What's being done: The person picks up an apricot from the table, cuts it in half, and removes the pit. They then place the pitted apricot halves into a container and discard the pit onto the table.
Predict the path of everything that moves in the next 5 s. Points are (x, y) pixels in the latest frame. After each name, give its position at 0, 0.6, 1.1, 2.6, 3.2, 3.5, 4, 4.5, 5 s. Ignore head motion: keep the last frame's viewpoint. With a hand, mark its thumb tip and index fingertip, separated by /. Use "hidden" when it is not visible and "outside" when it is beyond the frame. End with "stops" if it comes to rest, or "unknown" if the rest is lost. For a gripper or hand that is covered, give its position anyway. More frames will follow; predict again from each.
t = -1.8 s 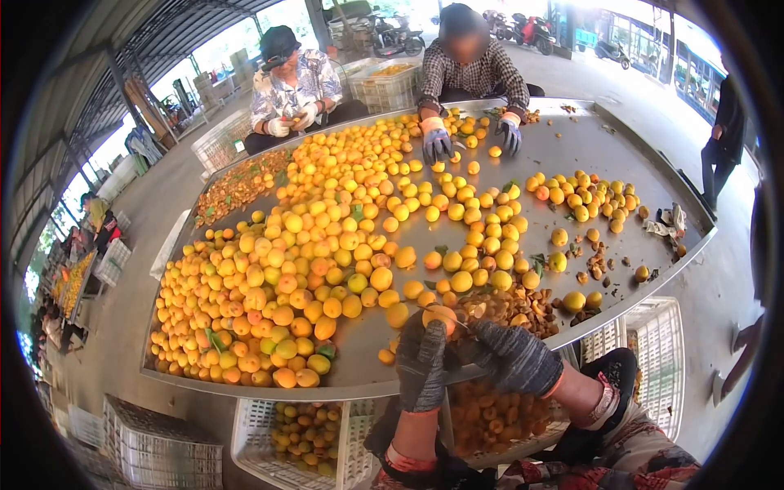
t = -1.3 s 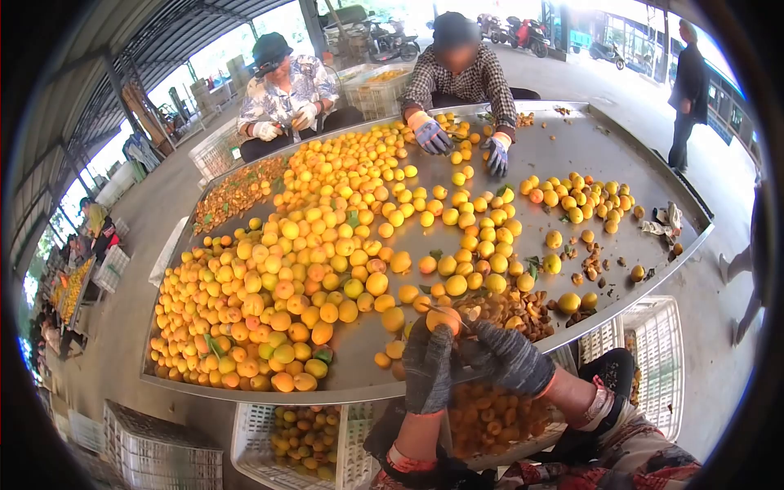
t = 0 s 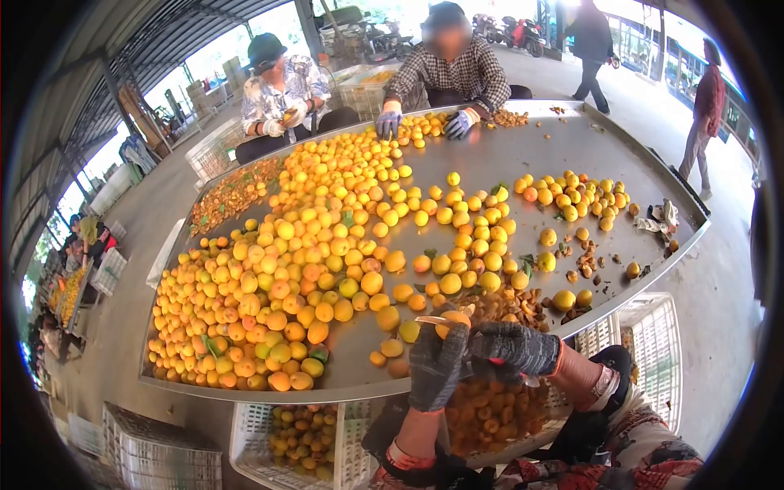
small curved knife: (451, 323) (483, 316) (516, 304) (557, 270) (512, 288) (498, 254) (498, 271) (464, 304) (461, 336)
orange apricot with red blush: (453, 323) (473, 334) (493, 327) (450, 335) (460, 342) (462, 342) (452, 327) (445, 316) hidden
left hand: (459, 328)/(455, 319) (458, 336)/(459, 330) (470, 347)/(470, 341) (462, 333)/(444, 320) (446, 330)/(444, 322) (459, 337)/(445, 314) (436, 310)/(428, 307) (433, 309)/(433, 302) (449, 316)/(455, 315)
right hand: (479, 365)/(462, 351) (484, 355)/(473, 313) (510, 336)/(500, 309) (540, 278)/(523, 282) (469, 306)/(467, 286) (471, 276)/(463, 263) (491, 258)/(488, 255) (466, 322)/(461, 296) (465, 351)/(460, 320)

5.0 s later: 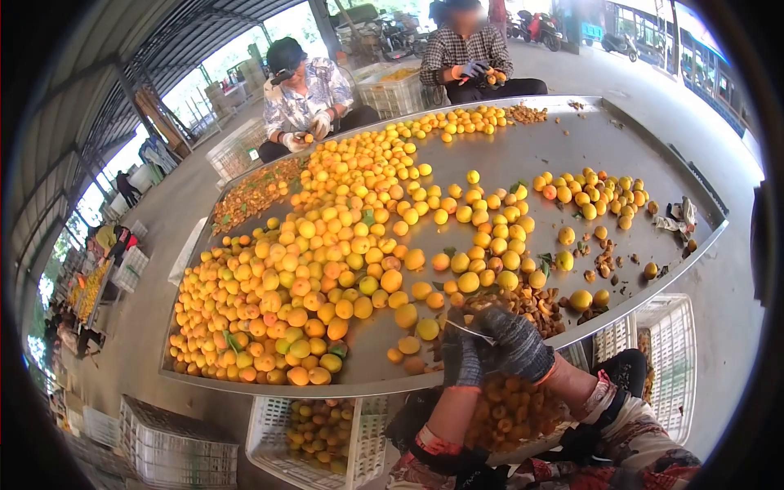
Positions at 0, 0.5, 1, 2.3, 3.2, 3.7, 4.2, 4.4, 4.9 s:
small curved knife: (475, 334) (503, 283) (425, 269) (395, 255) (377, 274) (454, 288) (447, 320) (447, 318) (455, 315)
yellow-orange apricot: (391, 281) (391, 281) (391, 281) (391, 281) (368, 297) (377, 326) (426, 318) (429, 317) (439, 321)
left hand: (465, 314)/(471, 313) (498, 354)/(500, 338) (414, 330)/(422, 322) (376, 333)/(388, 325) (360, 333)/(371, 326) (361, 339)/(380, 315) (406, 331)/(433, 304) (414, 331)/(434, 304) (440, 331)/(436, 312)
right hand: (479, 350)/(475, 319) (500, 309)/(491, 294) (445, 291)/(440, 283) (400, 285)/(399, 269) (372, 297)/(375, 283) (469, 316)/(461, 288) (458, 358)/(458, 322) (456, 354)/(459, 312) (472, 356)/(458, 332)

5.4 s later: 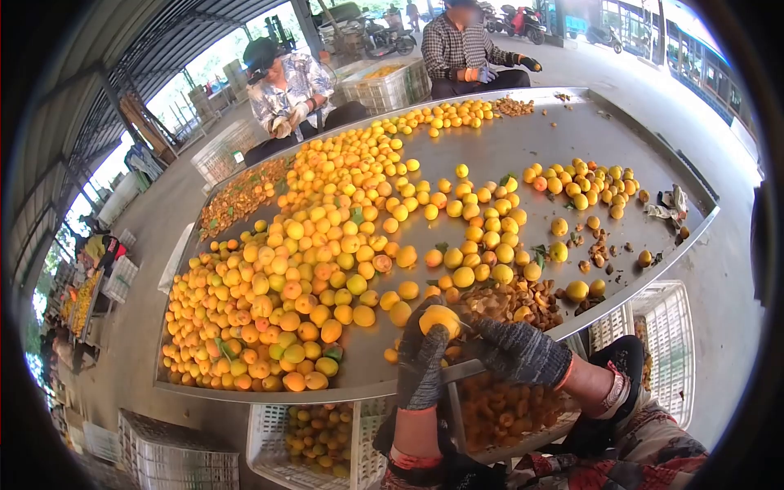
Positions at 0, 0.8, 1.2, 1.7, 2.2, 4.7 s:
small curved knife: (463, 323) (464, 328) (465, 329) (460, 328) (447, 321) (546, 265)
yellow-orange apricot: (439, 322) (444, 321) (449, 319) (446, 323) (447, 321) (466, 335)
left hand: (433, 326)/(433, 309) (426, 323)/(449, 314) (432, 325)/(438, 320) (438, 321)/(439, 316) (445, 321)/(443, 314) (457, 325)/(457, 312)
right hand: (483, 358)/(468, 332) (467, 364)/(461, 335) (482, 357)/(468, 327) (476, 361)/(461, 330) (477, 371)/(459, 341) (496, 278)/(497, 264)

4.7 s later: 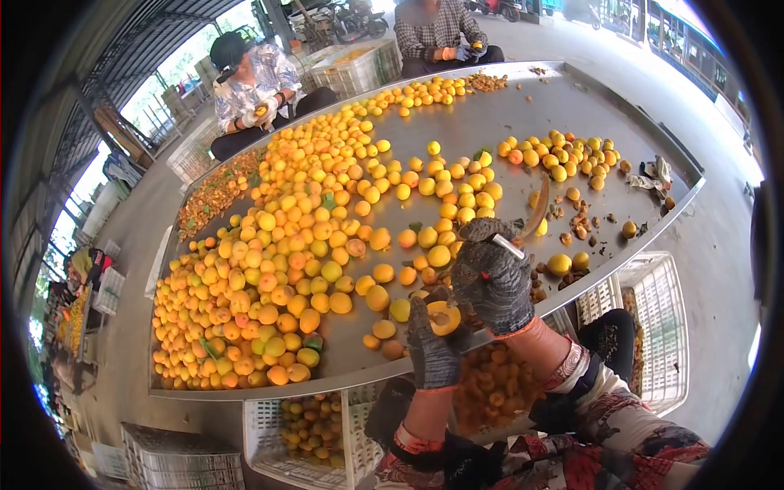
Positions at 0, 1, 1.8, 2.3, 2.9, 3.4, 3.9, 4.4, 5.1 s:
small curved knife: (519, 240) (482, 256) (478, 237) (474, 274) (468, 258) (352, 267) (384, 298) (426, 303) (420, 300)
yellow-orange apricot: (365, 285) (365, 285) (365, 285) (365, 285) (365, 285) (368, 299) (372, 316) (393, 313) (420, 314)
left hand: (431, 307)/(432, 293) (449, 315)/(411, 296) (408, 288)/(420, 284) (393, 294)/(420, 293) (448, 328)/(450, 312) (316, 336)/(334, 322) (345, 319)/(369, 306) (378, 326)/(386, 292) (406, 328)/(402, 298)
right hand: (466, 257)/(466, 241) (472, 240)/(468, 238) (430, 276)/(425, 260) (452, 299)/(450, 289) (474, 269)/(463, 270) (362, 293)/(355, 263) (383, 330)/(366, 289) (451, 337)/(435, 312) (454, 341)/(435, 300)

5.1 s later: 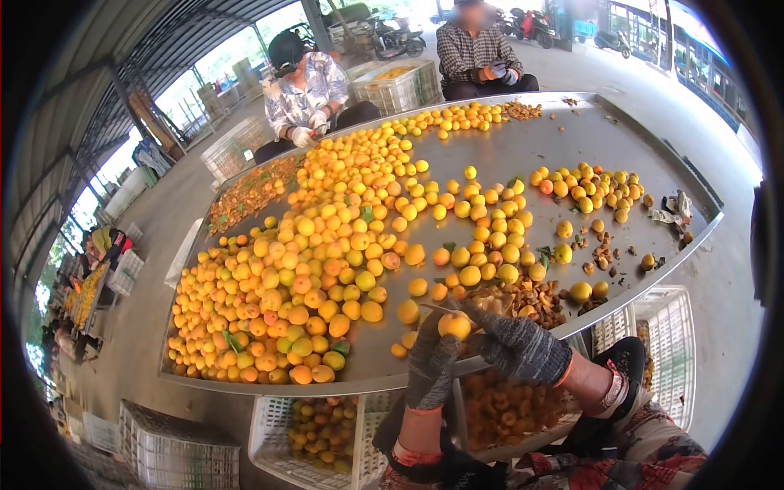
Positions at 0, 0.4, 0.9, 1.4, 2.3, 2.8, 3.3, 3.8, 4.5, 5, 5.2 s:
small curved knife: (458, 311) (457, 309) (466, 319) (467, 321) (481, 302) (519, 296) (565, 283) (538, 270) (468, 333) (470, 327) (523, 282)
yellow-orange apricot: (453, 326) (445, 320) (445, 316) (450, 313) (473, 323) (434, 320) (460, 324) (461, 328) (479, 334) (490, 337) (494, 338)
left hand: (443, 336)/(439, 309) (448, 326)/(443, 310) (442, 317)/(440, 305) (437, 314)/(445, 306) (463, 324)/(465, 320) (422, 314)/(453, 308) (443, 317)/(459, 307) (442, 315)/(463, 309) (462, 311)/(466, 311) (441, 313)/(464, 314) (481, 331)/(481, 321)
right hand: (485, 351)/(472, 312) (470, 354)/(459, 326) (484, 354)/(469, 327) (483, 355)/(470, 328) (492, 346)/(482, 312) (503, 321)/(494, 315) (545, 297)/(538, 288) (489, 283)/(495, 264) (451, 339)/(445, 330) (471, 355)/(464, 326) (502, 312)/(499, 292)

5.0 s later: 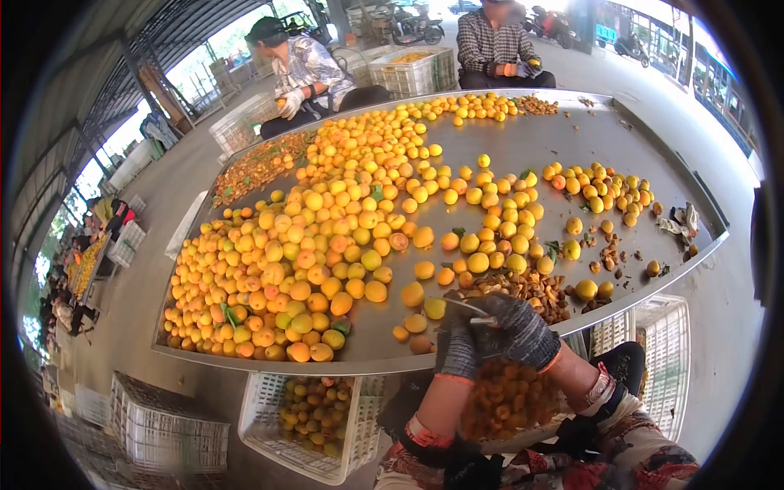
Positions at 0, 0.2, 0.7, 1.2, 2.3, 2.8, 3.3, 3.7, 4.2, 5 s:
small curved knife: (478, 314) (535, 272) (382, 276) (372, 272) (459, 304) (466, 310) (469, 301) (471, 308) (474, 310) (458, 310)
yellow apricot: hidden hidden hidden hidden (441, 304) (454, 320) (456, 308) (453, 301) (457, 301) (444, 303)
left hand: (448, 297)/(471, 301) (487, 318)/(487, 309) (379, 318)/(399, 313) (339, 328)/(360, 318) (427, 316)/(432, 290) (455, 325)/(452, 298) (445, 305)/(451, 295) (430, 300)/(449, 295) (447, 306)/(447, 297) (441, 301)/(440, 295)
right hand: (477, 342)/(472, 312) (512, 300)/(510, 280) (393, 297)/(388, 273) (370, 306)/(369, 278) (477, 340)/(473, 310) (495, 337)/(478, 312) (492, 334)/(483, 305) (478, 342)/(474, 312) (482, 342)/(479, 308) (471, 342)/(459, 317)

